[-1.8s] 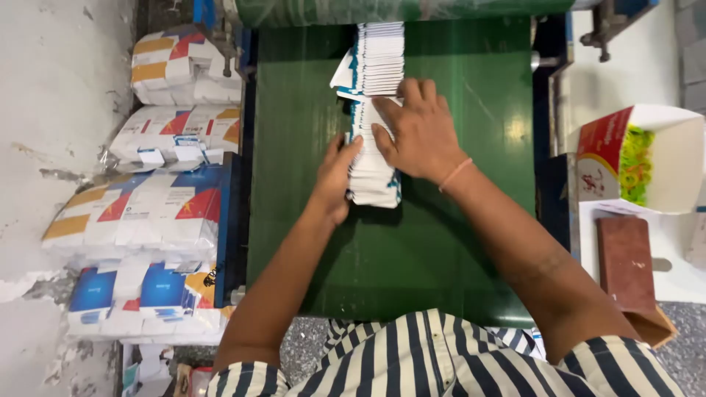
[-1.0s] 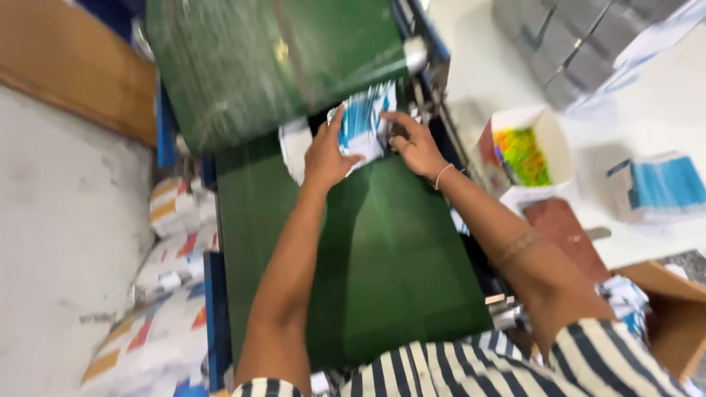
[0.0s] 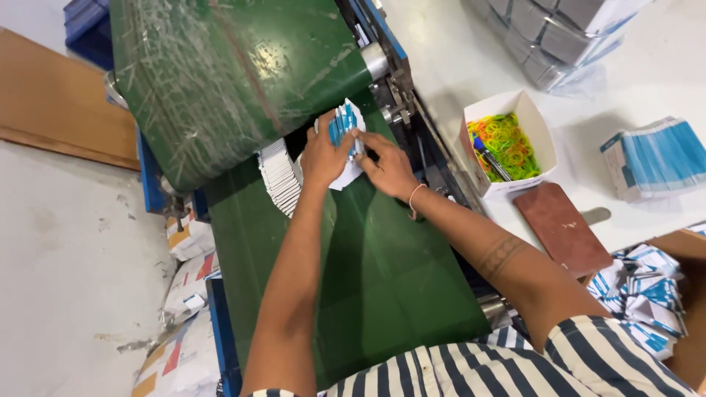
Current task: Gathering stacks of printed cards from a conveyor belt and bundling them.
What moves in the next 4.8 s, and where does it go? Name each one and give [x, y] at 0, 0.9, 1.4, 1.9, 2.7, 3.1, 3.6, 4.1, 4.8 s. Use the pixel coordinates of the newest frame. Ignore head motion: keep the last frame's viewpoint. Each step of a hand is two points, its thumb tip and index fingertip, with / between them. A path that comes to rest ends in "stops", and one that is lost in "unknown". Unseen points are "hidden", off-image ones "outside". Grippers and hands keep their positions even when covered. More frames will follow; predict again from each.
stack of blue and white cards: [345, 139] [379, 162] [381, 162] [386, 171] [391, 174] [396, 183] [391, 191] [390, 197] [388, 205]
left hand: [354, 132]/[332, 111] [380, 156]/[373, 131] [382, 154]/[378, 136] [383, 160]/[376, 142] [390, 173]/[384, 146] [397, 175]/[397, 156] [396, 177]/[376, 156] [382, 186]/[376, 168] [385, 190]/[379, 179]
right hand: [358, 158]/[356, 133] [390, 170]/[407, 139] [388, 159]/[396, 128] [397, 167]/[399, 137] [413, 200]/[413, 187] [409, 189]/[409, 166] [411, 196]/[398, 167] [413, 206]/[392, 176] [412, 230]/[388, 192]

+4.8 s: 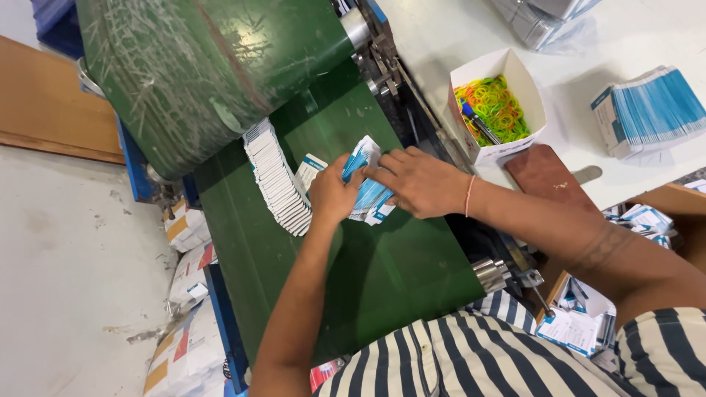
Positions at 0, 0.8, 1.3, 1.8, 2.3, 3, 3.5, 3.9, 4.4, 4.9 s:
stack of blue and white cards: [368, 183] [367, 199] [366, 199] [369, 200] [368, 202] [374, 216] [376, 215] [392, 213] [388, 223] [385, 226]
left hand: [365, 169]/[359, 158] [363, 183]/[360, 169] [361, 187]/[363, 172] [351, 183]/[356, 182] [346, 184]/[351, 190] [357, 200]/[357, 208] [398, 238]/[354, 184] [408, 233]/[372, 176] [399, 247]/[361, 188] [389, 251]/[360, 189]
right hand: [393, 206]/[366, 170] [383, 219]/[365, 183] [386, 219]/[368, 185] [385, 222]/[366, 173] [384, 228]/[365, 176] [387, 235]/[363, 189] [385, 223]/[365, 181] [393, 217]/[381, 178] [396, 259]/[372, 191] [399, 252]/[368, 193]

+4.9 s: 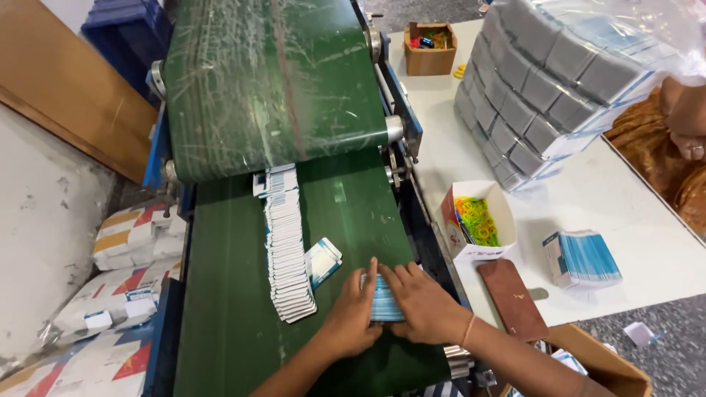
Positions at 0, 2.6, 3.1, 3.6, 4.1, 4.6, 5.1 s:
stack of blue and white cards: [286, 248] [270, 265] [271, 257] [269, 258] [273, 262] [261, 280] [256, 266]
single blue and white card: [322, 260] [322, 260] [295, 285] [275, 334] hidden hidden hidden
left hand: [377, 325]/[371, 258] [287, 333]/[240, 299] [271, 310]/[252, 295] [275, 310]/[258, 289] [279, 323]/[248, 303] [263, 317]/[238, 306] [247, 258]/[247, 257]

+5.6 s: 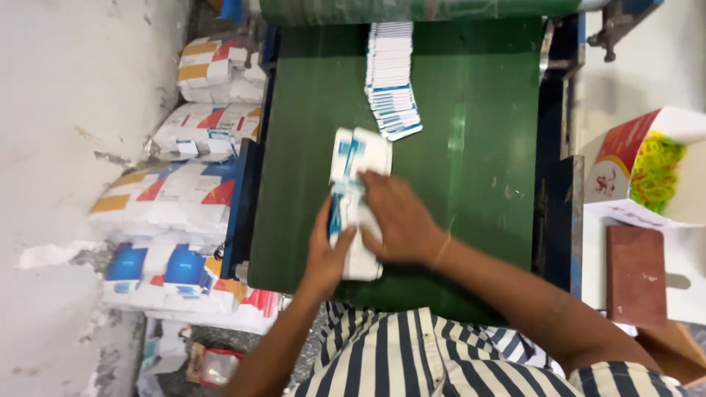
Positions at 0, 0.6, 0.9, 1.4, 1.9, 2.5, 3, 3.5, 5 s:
stack of blue and white cards: [359, 210] [495, 71] [493, 79] [499, 86] [523, 143] [526, 145] [517, 161] [509, 163] [501, 167]
left hand: [354, 224]/[336, 192] [475, 94]/[484, 35] [509, 67]/[478, 41] [514, 80]/[497, 48] [520, 123]/[534, 106] [521, 123]/[533, 109] [518, 148]/[532, 104] [509, 141]/[522, 123] [491, 190]/[508, 122]
right hand: [364, 225]/[366, 190] [514, 75]/[526, 59] [506, 87]/[518, 75] [508, 99]/[516, 85] [521, 160]/[556, 115] [526, 173]/[553, 139] [520, 191]/[535, 160] [516, 194]/[531, 153] [495, 193]/[520, 133]

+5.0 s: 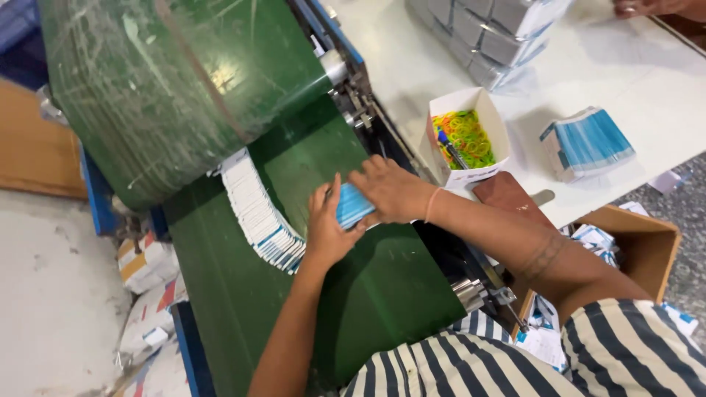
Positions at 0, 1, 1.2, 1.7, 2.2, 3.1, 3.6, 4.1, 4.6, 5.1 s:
stack of blue and white cards: [354, 205] [473, 283] [506, 304] [441, 246] [411, 266] [385, 289] [397, 248] [416, 228] hidden hidden
pink rubber band: hidden hidden hidden hidden hidden [372, 296] [397, 253] [429, 248] hidden hidden
left hand: [364, 223]/[334, 174] [469, 145]/[473, 132] [468, 130]/[469, 131] [406, 245]/[410, 239] [377, 268]/[377, 262] [372, 298]/[376, 252] [390, 293]/[379, 294] [387, 290]/[380, 275] [387, 310]/[387, 305] [384, 313]/[385, 306]
right hand: [362, 226]/[348, 176] [490, 313]/[479, 261] [518, 336]/[518, 275] [464, 267]/[445, 235] [432, 274]/[410, 265] [403, 309]/[385, 259] [409, 252]/[391, 247] [439, 229]/[411, 222] [558, 105]/[542, 101] [456, 139]/[452, 135]

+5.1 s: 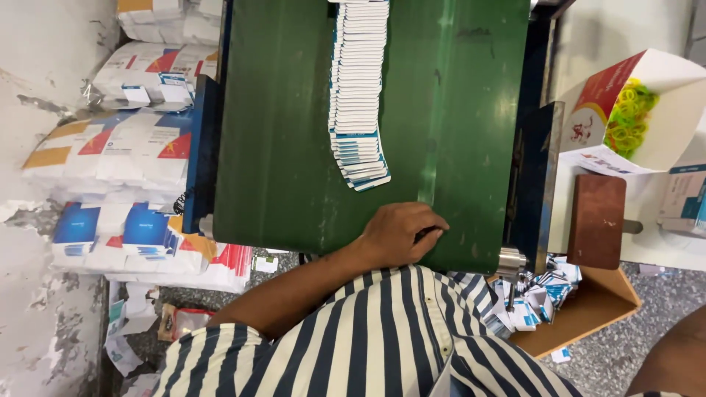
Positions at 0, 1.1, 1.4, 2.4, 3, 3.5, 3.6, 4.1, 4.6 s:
stack of blue and white cards: [357, 97] [357, 97] [357, 97] [357, 97] [357, 97] [327, 116] [326, 123] [300, 119] [301, 159]
left hand: [438, 235]/[442, 229] [448, 240]/[452, 237] [443, 236]/[447, 233] [443, 239]/[445, 235] [397, 224]/[401, 218] [312, 197]/[289, 164] [316, 194]/[287, 159] [284, 129]/[281, 121] [303, 181]/[284, 143]
right hand: [621, 102]/[610, 94] outside outside outside [567, 181]/[566, 175] [367, 196]/[362, 180] [364, 196]/[361, 179] [285, 92]/[286, 40] [308, 178]/[310, 137]

